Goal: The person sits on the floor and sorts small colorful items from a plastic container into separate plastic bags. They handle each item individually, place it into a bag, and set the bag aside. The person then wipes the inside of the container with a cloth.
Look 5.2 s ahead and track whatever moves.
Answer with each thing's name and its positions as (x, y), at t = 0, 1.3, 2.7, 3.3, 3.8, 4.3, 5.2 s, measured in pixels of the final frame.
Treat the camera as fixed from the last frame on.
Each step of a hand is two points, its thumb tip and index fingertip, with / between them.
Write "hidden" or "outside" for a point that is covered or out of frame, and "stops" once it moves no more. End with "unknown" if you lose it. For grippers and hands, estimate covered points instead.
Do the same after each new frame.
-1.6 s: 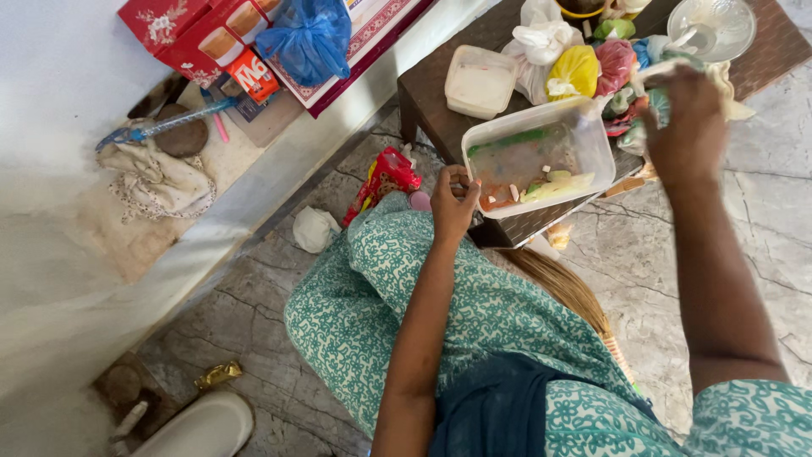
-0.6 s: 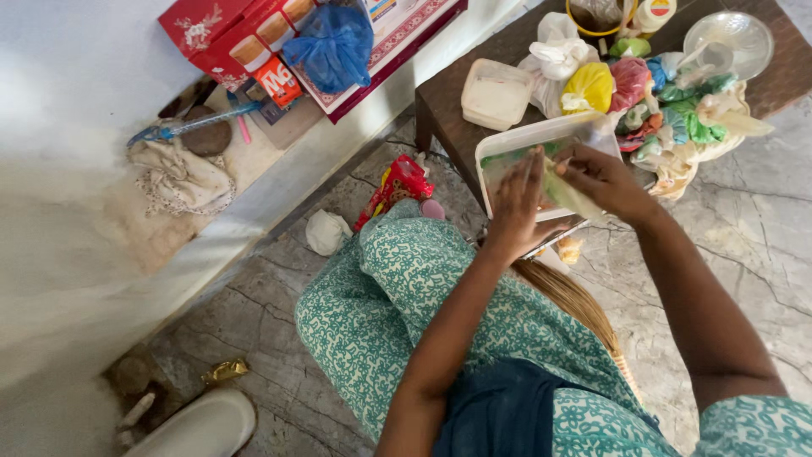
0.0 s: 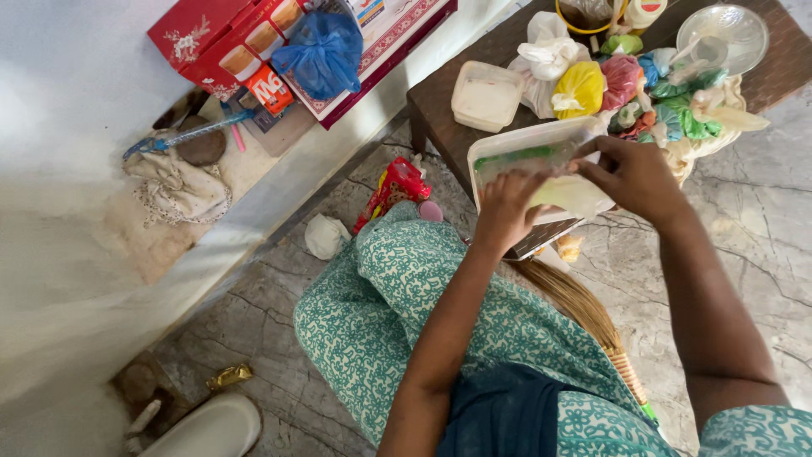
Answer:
pale yellow-green plastic bag: (566, 193) (538, 228) (519, 208) (527, 221) (526, 199) (529, 198) (531, 195)
left hand: (546, 207)/(548, 175) (533, 230)/(549, 218) (522, 207)/(526, 190) (521, 221)/(541, 215) (514, 195)/(521, 176) (523, 209)/(525, 192) (533, 207)/(526, 195)
right hand: (574, 172)/(579, 160) (555, 210)/(541, 198) (536, 195)/(544, 184) (546, 205)/(540, 198) (532, 209)/(538, 191) (544, 200)/(563, 191) (542, 199)/(544, 191)

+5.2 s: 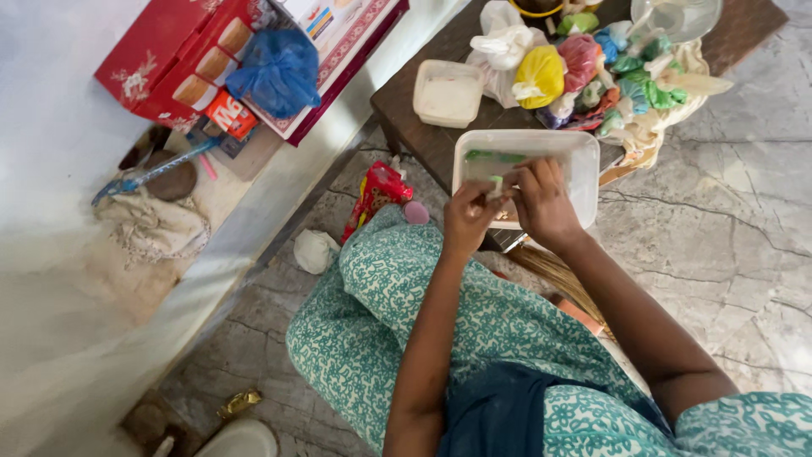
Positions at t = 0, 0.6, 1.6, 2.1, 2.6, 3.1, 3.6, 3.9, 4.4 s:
large translucent plastic container: (527, 178) (527, 178) (529, 173) (528, 172) (520, 164) (525, 172) (519, 158) (559, 162) (756, 196)
pale yellow-green plastic bag: (499, 187) (619, 95) (645, 68) stops
tiny olive-green pouch: (538, 212) (538, 212) (535, 187) (519, 176) (518, 176) hidden hidden hidden hidden
left hand: (504, 197)/(497, 186) (458, 184)/(436, 162) (465, 187)/(455, 166) (466, 186)/(457, 165) (460, 181)/(449, 165) (463, 185)/(452, 165) (447, 184)/(438, 163) (470, 196)/(457, 166) (471, 192)/(473, 173)
right hand: (511, 189)/(511, 181) (615, 115)/(621, 98) (530, 196)/(546, 177) (509, 183)/(504, 173) (513, 182)/(512, 167) (599, 62)/(612, 31) (599, 147)/(632, 107) (615, 169)/(620, 123) (767, 236)/outside

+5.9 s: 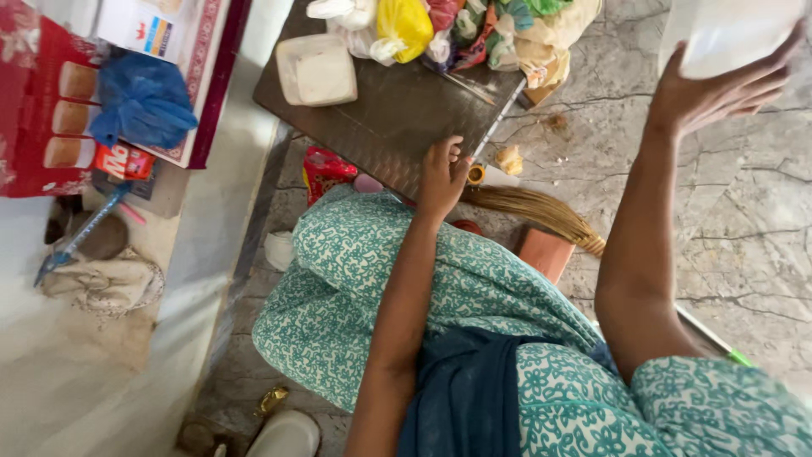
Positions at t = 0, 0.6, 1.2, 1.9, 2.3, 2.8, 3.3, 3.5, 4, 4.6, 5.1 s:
large translucent plastic container: (730, 32) (677, 10) (489, 88) (337, 129) (346, 120) (352, 112) (261, 156) (215, 224) (166, 308) (211, 305) (210, 307)
cream cloth: (556, 38) (556, 38) (556, 38) (557, 7) outside outside (191, 245) (192, 261) (149, 374) (132, 356) (91, 289)
left hand: (467, 159)/(458, 137) (472, 154)/(462, 133) (394, 139)/(393, 91) (308, 195)/(293, 176) (316, 181)/(299, 167) (318, 174)/(302, 157) (261, 217)/(219, 213) (210, 273)/(176, 275) (176, 351)/(156, 363) (191, 344)/(166, 365) (189, 334)/(204, 323)
right hand: (689, 48)/(803, 33) (690, 5)/outside (581, 26)/(546, 20) outside outside outside (301, 166)/(263, 156) (282, 201)/(250, 187) (231, 325)/(207, 328) (217, 259)/(194, 266) (170, 225)/(129, 205)

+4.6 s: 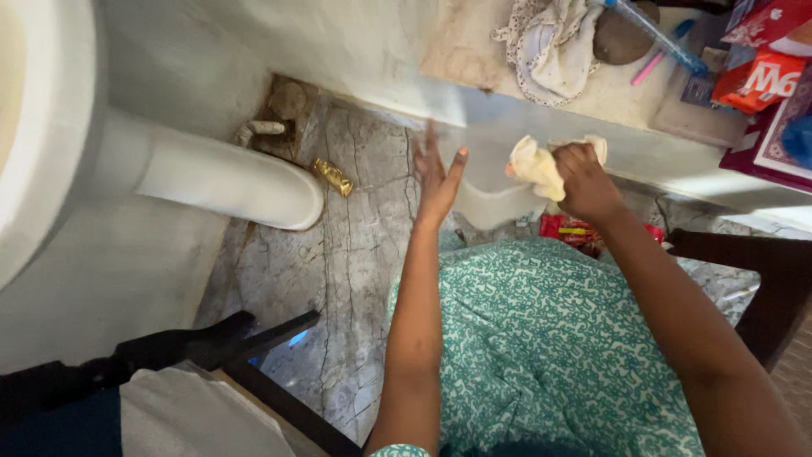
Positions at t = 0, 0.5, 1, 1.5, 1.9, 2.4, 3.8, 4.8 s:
large translucent plastic container: (501, 165) (511, 175) (451, 154) (417, 164) (387, 149) (390, 138) (446, 147) (442, 76)
cream cloth: (543, 165) (614, 105) (652, 79) (528, 220) (571, 15) (534, 192) (465, 84) (491, 125)
left hand: (466, 151)/(440, 123) (484, 156)/(485, 161) (439, 146)/(447, 152) (400, 149)/(414, 148) (362, 157)/(368, 145) (358, 166)/(359, 154) (388, 141)/(407, 157) (400, 141)/(410, 138)
right hand: (561, 178)/(555, 154) (601, 124)/(638, 88) (654, 97)/(655, 68) (522, 156)/(533, 143) (604, 56)/(606, 32) (528, 148)/(527, 140) (454, 113)/(442, 83) (480, 154)/(487, 128)

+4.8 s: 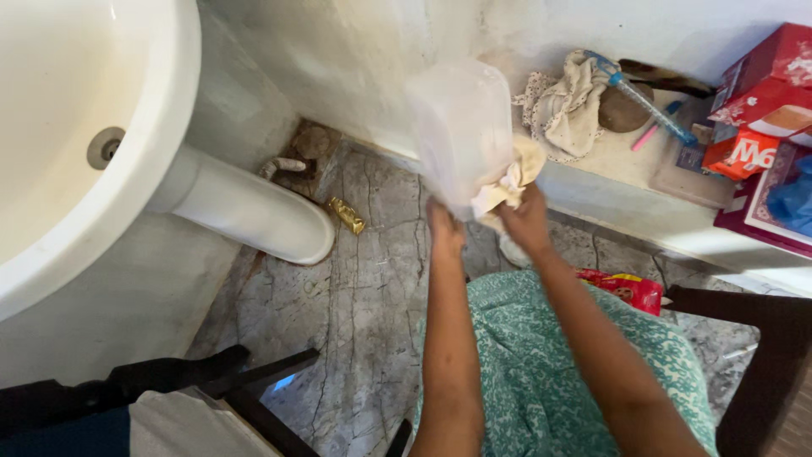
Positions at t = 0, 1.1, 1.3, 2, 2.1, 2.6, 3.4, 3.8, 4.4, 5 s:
large translucent plastic container: (463, 133) (575, 222) (554, 220) (530, 210) (534, 211) (536, 188) (484, 173) (461, 196) (518, 231) (503, 204)
cream cloth: (510, 178) (554, 170) (521, 181) (544, 177) (555, 182) (524, 195) (478, 214) (491, 242) (574, 213) (576, 189)
left hand: (421, 186)/(429, 185) (515, 199)/(512, 159) (497, 198)/(499, 161) (517, 202)/(497, 163) (525, 215)/(506, 172) (524, 231)/(499, 178) (452, 203)/(413, 169) (469, 186)/(454, 176) (468, 173)/(468, 205) (426, 189)/(460, 180)
right hand: (495, 203)/(503, 181) (517, 195)/(552, 165) (506, 215)/(506, 183) (542, 210)/(541, 190) (543, 207)/(547, 181) (512, 226)/(507, 209) (476, 264)/(467, 225) (507, 260)/(494, 231) (564, 223)/(561, 202) (572, 188)/(569, 173)

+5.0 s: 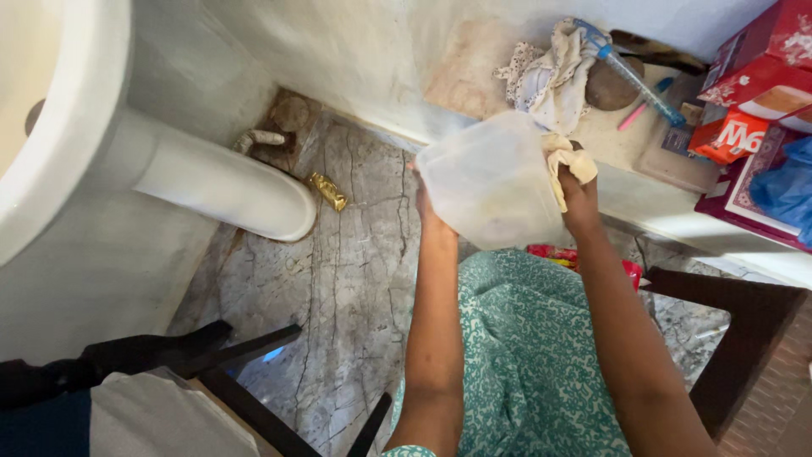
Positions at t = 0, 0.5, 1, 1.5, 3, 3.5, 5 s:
large translucent plastic container: (490, 180) (498, 168) (484, 144) (527, 201) (504, 163) (562, 157) (573, 206)
cream cloth: (566, 165) (587, 152) (563, 179) (590, 160) (579, 204) (549, 196) (534, 200)
left hand: (410, 164)/(446, 155) (414, 177)/(445, 147) (435, 151)/(453, 152) (530, 194)/(523, 207) (420, 160)/(448, 144) (461, 157)/(473, 149) (525, 184)/(515, 141)
right hand: (561, 164)/(559, 149) (596, 164)/(565, 148) (555, 172)/(535, 165) (581, 157)/(554, 158) (593, 206)/(565, 189) (549, 209)/(553, 189) (508, 230)/(502, 220)

